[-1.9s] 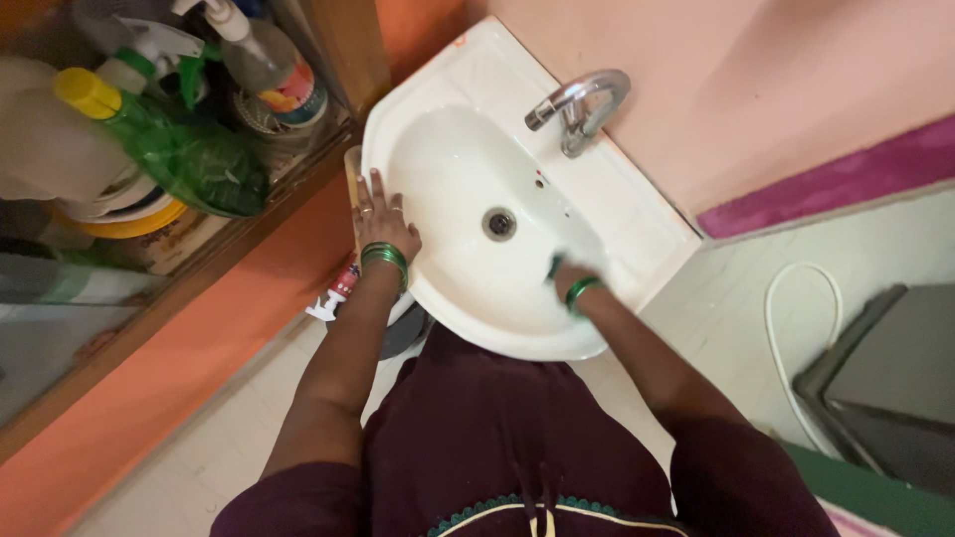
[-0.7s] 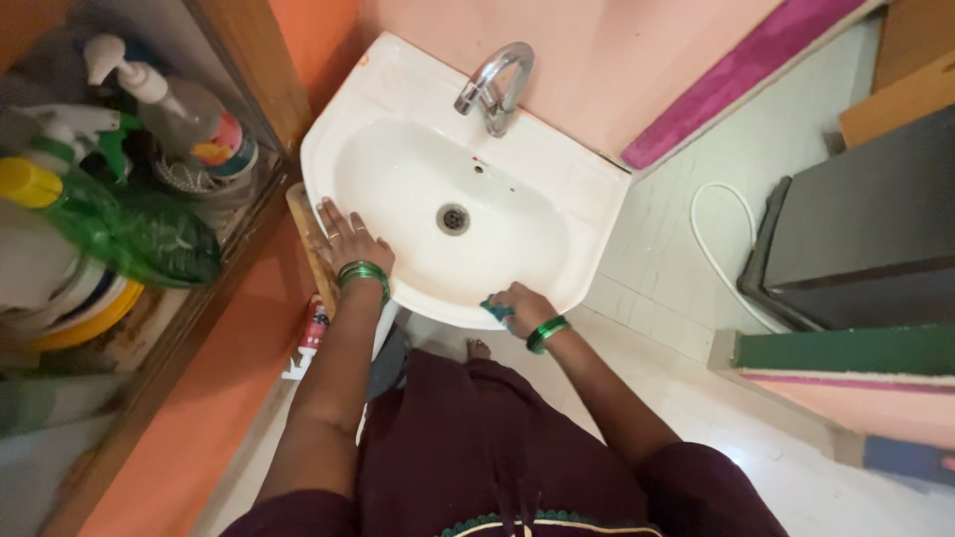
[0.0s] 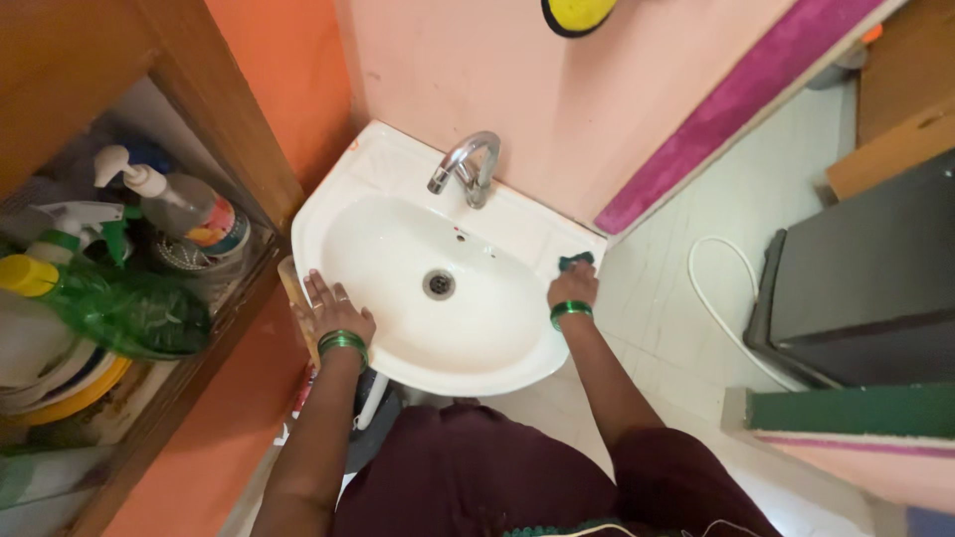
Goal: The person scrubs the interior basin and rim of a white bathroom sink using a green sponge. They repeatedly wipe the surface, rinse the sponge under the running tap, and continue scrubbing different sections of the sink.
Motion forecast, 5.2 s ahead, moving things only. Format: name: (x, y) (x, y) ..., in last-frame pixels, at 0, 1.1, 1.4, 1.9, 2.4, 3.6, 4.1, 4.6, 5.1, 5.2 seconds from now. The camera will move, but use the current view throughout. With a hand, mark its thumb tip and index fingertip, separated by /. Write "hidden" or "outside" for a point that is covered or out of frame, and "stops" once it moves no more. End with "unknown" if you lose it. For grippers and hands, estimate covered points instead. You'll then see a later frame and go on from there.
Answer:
green scrubbing sponge: (576, 263) (494, 208) (483, 220) (449, 172) (347, 203) (431, 170) (339, 186) (414, 367) (381, 325) (429, 342)
left hand: (363, 310)/(333, 285) (369, 311)/(342, 285) (370, 315)/(343, 290) (375, 310)/(348, 284) (379, 313)/(350, 288) (370, 311)/(327, 276) (369, 308)/(322, 275) (378, 326)/(319, 301) (374, 328)/(336, 297) (372, 323)/(332, 294)
right hand: (558, 278)/(573, 263) (483, 264)/(493, 216) (462, 280)/(479, 231) (423, 231)/(446, 183) (368, 275)/(357, 214) (414, 224)/(425, 179) (337, 252)/(340, 201) (452, 404)/(419, 378) (401, 362)/(386, 326) (439, 374)/(418, 343)

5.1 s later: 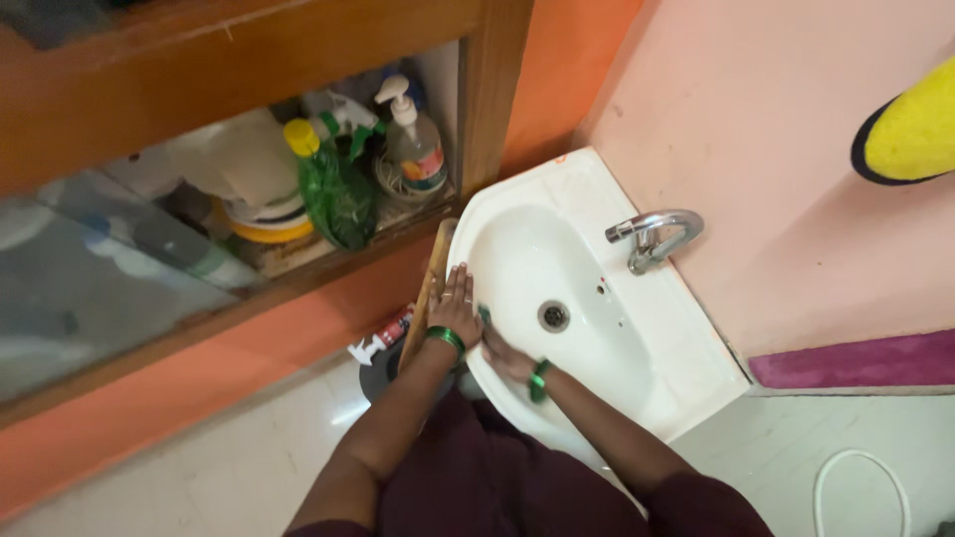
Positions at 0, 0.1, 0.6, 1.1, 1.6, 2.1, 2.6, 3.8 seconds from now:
green scrubbing sponge: (483, 316) (513, 357) (496, 350) (480, 312) (496, 298) (498, 254) (521, 229) (564, 294)
left hand: (479, 316)/(466, 272) (480, 310)/(465, 267) (474, 305)/(460, 256) (476, 302)/(462, 254) (475, 299)/(464, 247) (475, 293)/(463, 246) (468, 284)/(468, 239) (472, 280)/(469, 234)
right hand: (481, 357)/(486, 319) (506, 390)/(503, 351) (495, 380)/(492, 360) (468, 355)/(472, 316) (479, 340)/(488, 311) (477, 297)/(492, 260) (490, 274)/(509, 244) (573, 333)/(575, 313)

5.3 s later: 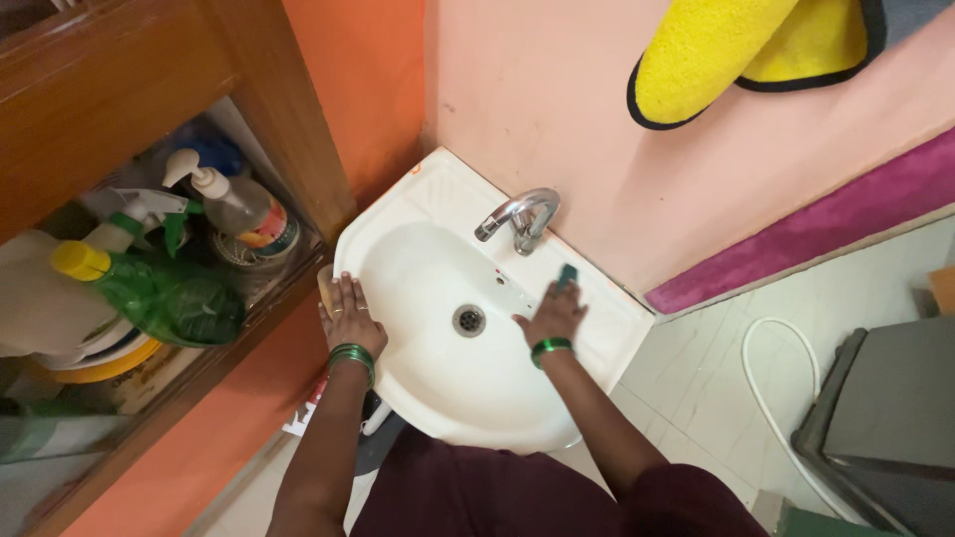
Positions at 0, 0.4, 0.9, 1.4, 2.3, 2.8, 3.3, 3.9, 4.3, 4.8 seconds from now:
green scrubbing sponge: (567, 276) (511, 240) (467, 178) (351, 229) (339, 250) (436, 364) (428, 380) (417, 400) (482, 377) (495, 329)
left hand: (371, 323)/(351, 279) (373, 326)/(353, 280) (374, 321)/(355, 276) (363, 319)/(345, 275) (383, 311)/(327, 281) (389, 336)/(361, 295) (410, 357)/(394, 323) (404, 373)/(392, 351) (407, 360)/(397, 340) (392, 329)/(372, 295)
right hand: (514, 316)/(555, 280) (463, 281)/(500, 241) (420, 232)/(460, 185) (363, 293)/(352, 241) (348, 310)/(343, 262) (439, 411)/(437, 367) (428, 411)/(434, 381) (403, 447)/(424, 400) (467, 400)/(483, 397) (477, 375)/(491, 340)

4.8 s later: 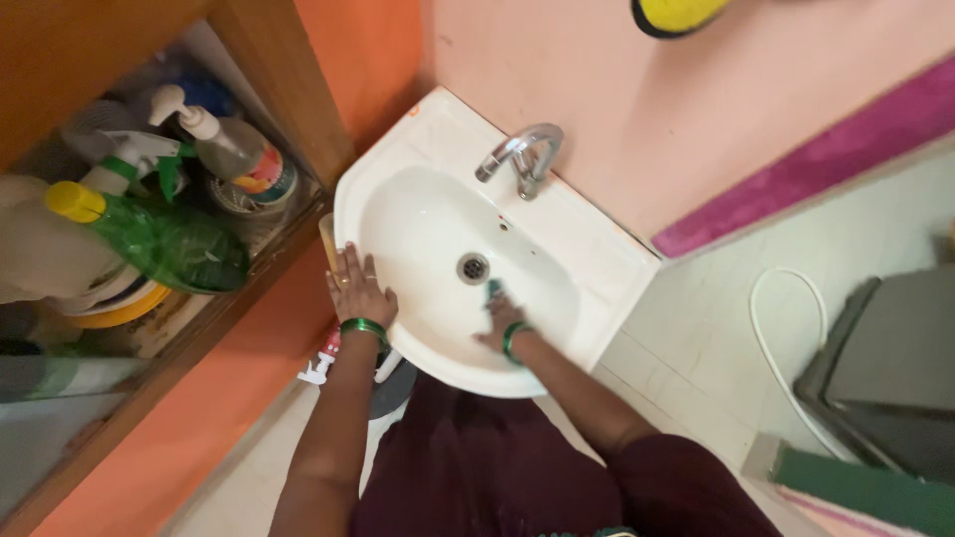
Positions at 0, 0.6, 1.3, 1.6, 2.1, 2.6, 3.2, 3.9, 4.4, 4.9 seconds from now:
green scrubbing sponge: (494, 291) (438, 269) (403, 218) (386, 248) (398, 266) (393, 224) (400, 139) (473, 134) (556, 202) (600, 239)
left hand: (387, 291)/(365, 257) (388, 286)/(352, 241) (381, 293)/(346, 249) (389, 293)/(348, 251) (389, 291)/(351, 249) (387, 289)/(351, 243) (383, 282)/(347, 237) stops
right hand: (476, 337)/(491, 302) (427, 326)/(433, 286) (408, 273)/(405, 236) (396, 303)/(389, 258) (411, 315)/(400, 273) (419, 277)/(402, 226) (395, 190)/(402, 150) (458, 199)/(477, 144) (538, 270)/(558, 208) (578, 304)/(601, 247)

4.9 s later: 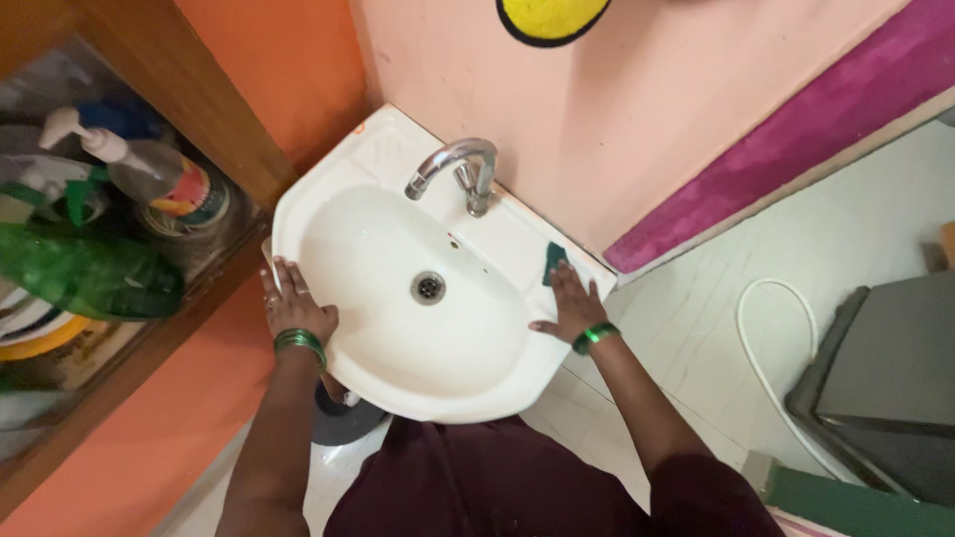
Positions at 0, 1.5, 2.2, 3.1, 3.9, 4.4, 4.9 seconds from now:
green scrubbing sponge: (554, 261) (418, 398) (301, 328) (358, 286) (366, 247) (397, 217) (439, 202)
left hand: (327, 308)/(288, 262) (326, 313)/(292, 281) (264, 358)/(241, 336) (313, 315)/(294, 274) (315, 311)/(290, 266) stops
right hand: (532, 329)/(556, 269) (436, 403)/(431, 404) (310, 340)/(304, 326) (364, 297)/(362, 275) (373, 296)/(356, 255) (396, 270)/(409, 223) (406, 229)/(448, 195)

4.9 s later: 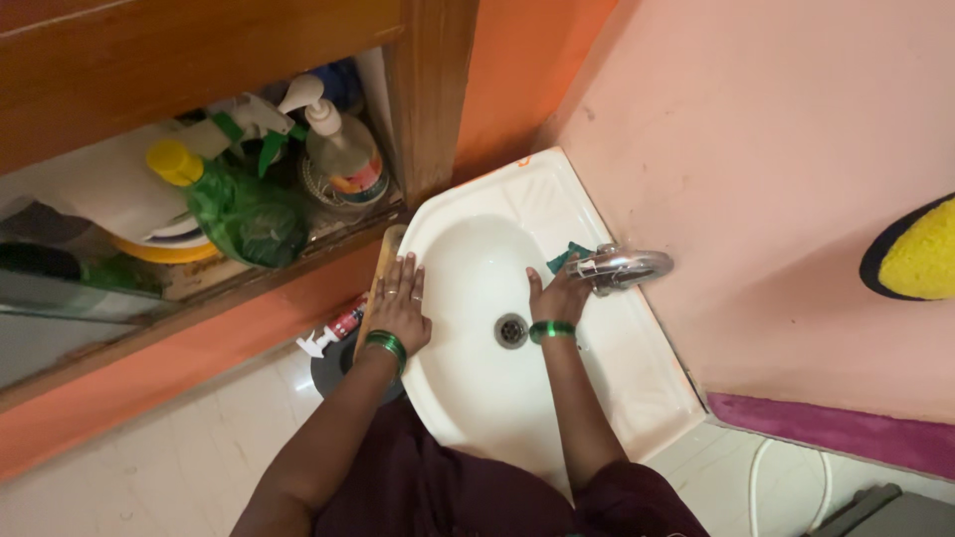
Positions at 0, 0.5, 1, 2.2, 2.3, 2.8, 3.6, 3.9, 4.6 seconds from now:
green scrubbing sponge: (569, 258) (524, 173) (525, 185) (558, 189) (546, 200) (598, 315) (645, 412) (554, 440) (576, 394)
right hand: (527, 269)/(579, 254) (473, 216)/(520, 173) (485, 223)/(518, 180) (507, 224)/(555, 184) (491, 243)/(538, 200) (542, 349)/(596, 313) (580, 432)/(638, 405) (536, 461)/(548, 437) (530, 424)/(561, 397)

